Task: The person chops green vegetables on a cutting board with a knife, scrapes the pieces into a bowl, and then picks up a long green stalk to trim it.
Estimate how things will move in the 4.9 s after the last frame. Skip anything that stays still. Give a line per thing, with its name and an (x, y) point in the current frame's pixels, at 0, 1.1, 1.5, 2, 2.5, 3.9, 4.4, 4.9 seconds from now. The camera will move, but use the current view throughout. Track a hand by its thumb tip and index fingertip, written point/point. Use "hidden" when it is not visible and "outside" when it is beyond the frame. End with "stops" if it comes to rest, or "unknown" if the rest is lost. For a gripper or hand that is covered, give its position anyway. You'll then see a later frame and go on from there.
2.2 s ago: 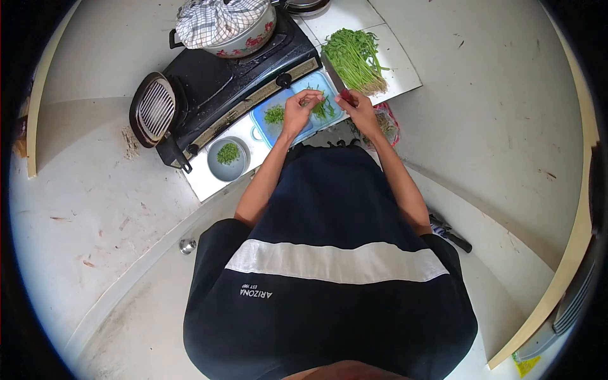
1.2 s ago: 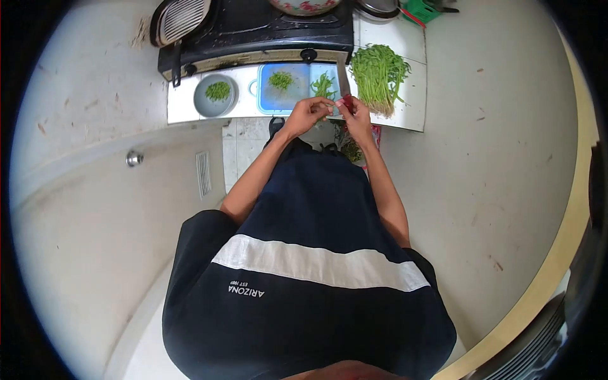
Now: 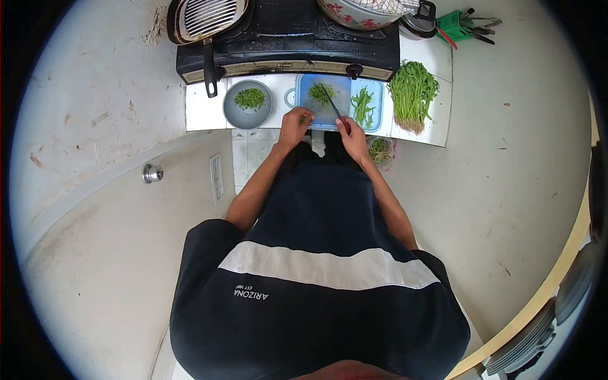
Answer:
knife with red handle: (335, 108) (323, 116) stops
right hand: (337, 120)/(342, 125) (333, 131)/(341, 132) (329, 128)/(338, 129) stops

